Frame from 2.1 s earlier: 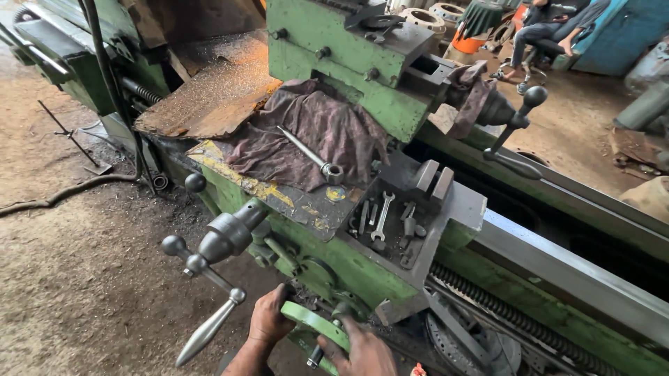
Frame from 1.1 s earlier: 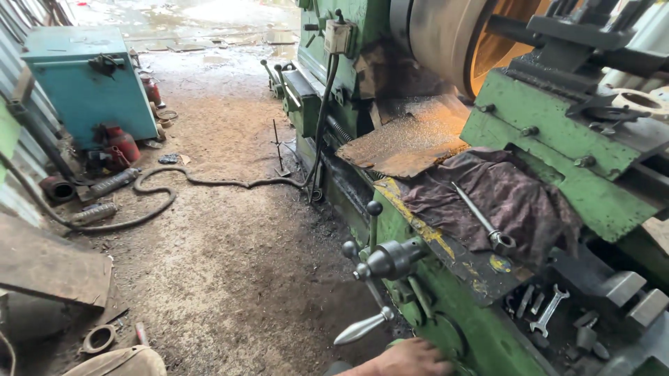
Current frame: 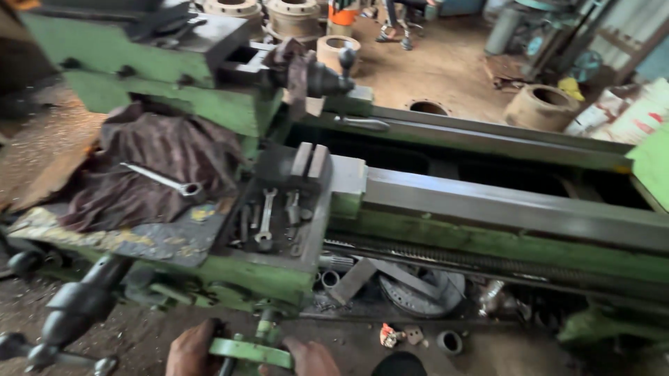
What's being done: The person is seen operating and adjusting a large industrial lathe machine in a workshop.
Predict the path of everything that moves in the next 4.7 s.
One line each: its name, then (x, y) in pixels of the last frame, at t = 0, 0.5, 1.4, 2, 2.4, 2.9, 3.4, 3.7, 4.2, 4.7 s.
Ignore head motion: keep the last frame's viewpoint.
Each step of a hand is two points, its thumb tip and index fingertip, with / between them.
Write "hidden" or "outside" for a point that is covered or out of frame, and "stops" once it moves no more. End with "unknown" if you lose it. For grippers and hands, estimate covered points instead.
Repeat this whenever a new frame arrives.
green lathe handwheel: (251, 355) (247, 355) (257, 363) (261, 361) (270, 360) (259, 365) (254, 363) stops
left hand: (224, 344)/(221, 329) (225, 331)/(216, 328) (225, 340)/(213, 334) (224, 353)/(211, 338) (227, 351)/(212, 337) (228, 344)/(215, 333) (222, 330)/(210, 332) (223, 330)/(211, 330) (222, 334)/(210, 329) (210, 341)/(206, 330)
right hand: (268, 368)/(286, 349) (280, 373)/(282, 354) (275, 375)/(288, 354) (279, 368)/(283, 333) (289, 359)/(299, 327) outside/(282, 345) outside/(279, 345) (268, 375)/(285, 347) (264, 375)/(284, 352) (259, 372)/(273, 340)

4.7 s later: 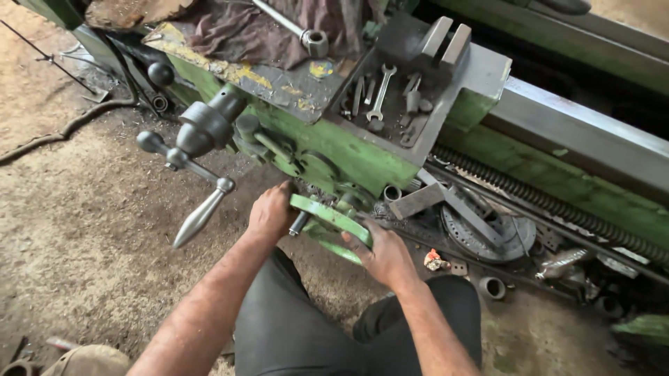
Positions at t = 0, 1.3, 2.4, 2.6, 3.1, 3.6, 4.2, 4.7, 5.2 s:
left hand: (295, 198)/(293, 188) (284, 204)/(283, 204) (284, 205)/(284, 204) (286, 204)/(285, 202) (293, 220)/(289, 180) (300, 219)/(302, 187) (300, 217)/(296, 191) (298, 217)/(297, 190) (293, 215)/(293, 191)
right hand: (344, 235)/(355, 216) (336, 234)/(354, 217) (333, 230)/(350, 221) (332, 231)/(351, 221) (328, 230)/(353, 216) (325, 230)/(350, 221) (338, 248)/(354, 219) (351, 249)/(358, 225) (350, 246)/(355, 227)

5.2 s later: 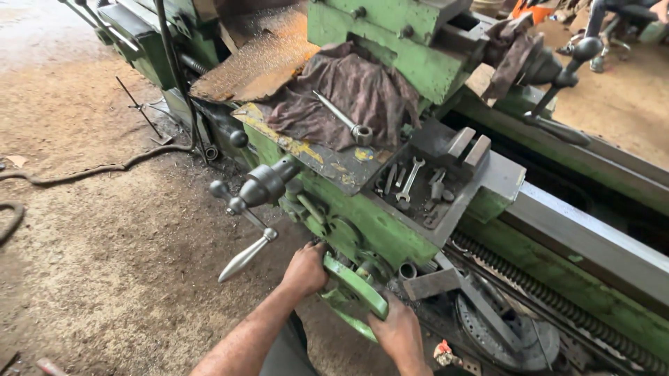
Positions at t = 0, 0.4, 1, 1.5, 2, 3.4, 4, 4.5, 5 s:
green lathe handwheel: (353, 296) (352, 294) (351, 291) (345, 287) stops

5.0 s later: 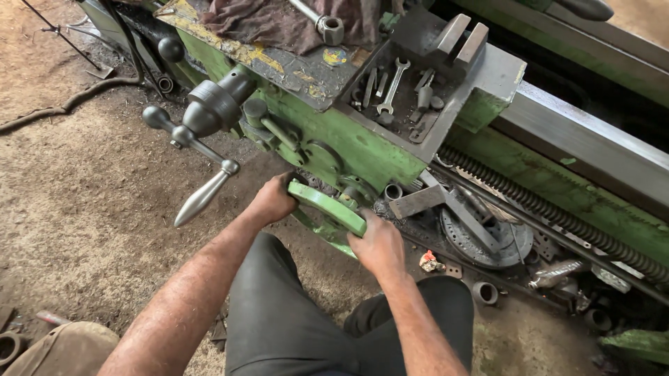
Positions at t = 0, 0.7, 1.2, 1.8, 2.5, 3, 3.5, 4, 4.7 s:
left hand: (296, 199)/(302, 182) (295, 201)/(304, 185) (297, 202)/(304, 186) (298, 200)/(305, 187) (296, 207)/(305, 189) (296, 205)/(305, 191) (299, 206)/(306, 195) stops

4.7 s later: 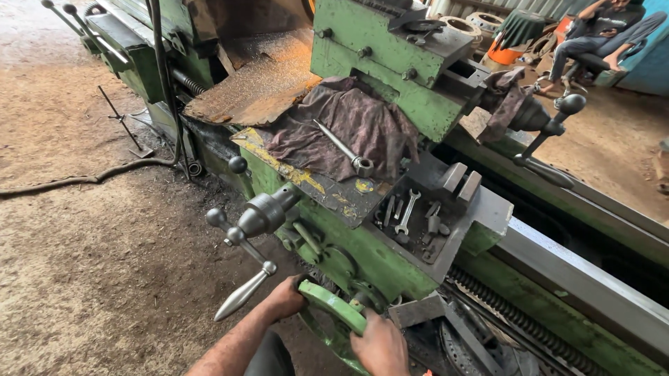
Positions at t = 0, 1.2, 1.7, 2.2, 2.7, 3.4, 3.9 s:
green lathe handwheel: (331, 319) (329, 319) (336, 319) (345, 324) (352, 331) (351, 329) (346, 323)
left hand: (310, 299)/(316, 287) (308, 304)/(318, 288) (317, 310)/(327, 273) (338, 319)/(340, 300) (337, 314)/(336, 297) (336, 304)/(336, 292) (336, 304)/(334, 291)
right hand: (353, 333)/(363, 316) (353, 331)/(363, 313) (355, 332)/(362, 318) (348, 336)/(362, 309) (361, 345)/(379, 325) (361, 344)/(378, 328) (352, 333)/(364, 308)

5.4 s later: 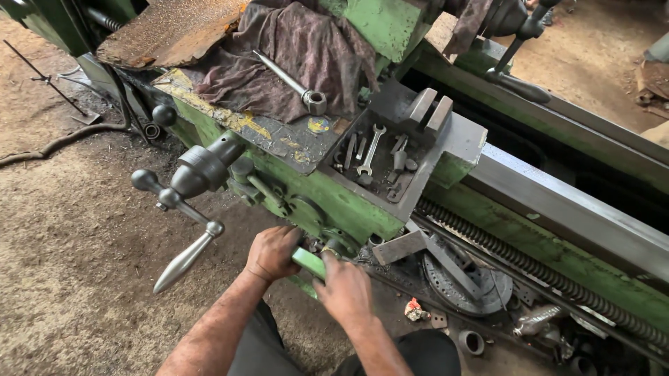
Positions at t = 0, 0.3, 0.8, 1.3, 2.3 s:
left hand: (299, 255)/(298, 240) (300, 255)/(298, 240) (300, 255)/(298, 242) (298, 256)/(297, 240) (274, 247)/(274, 243)
right hand: (315, 282)/(326, 261) (315, 281)/(326, 260) (315, 281)/(326, 259) (315, 281)/(326, 259) (327, 252)/(326, 237)

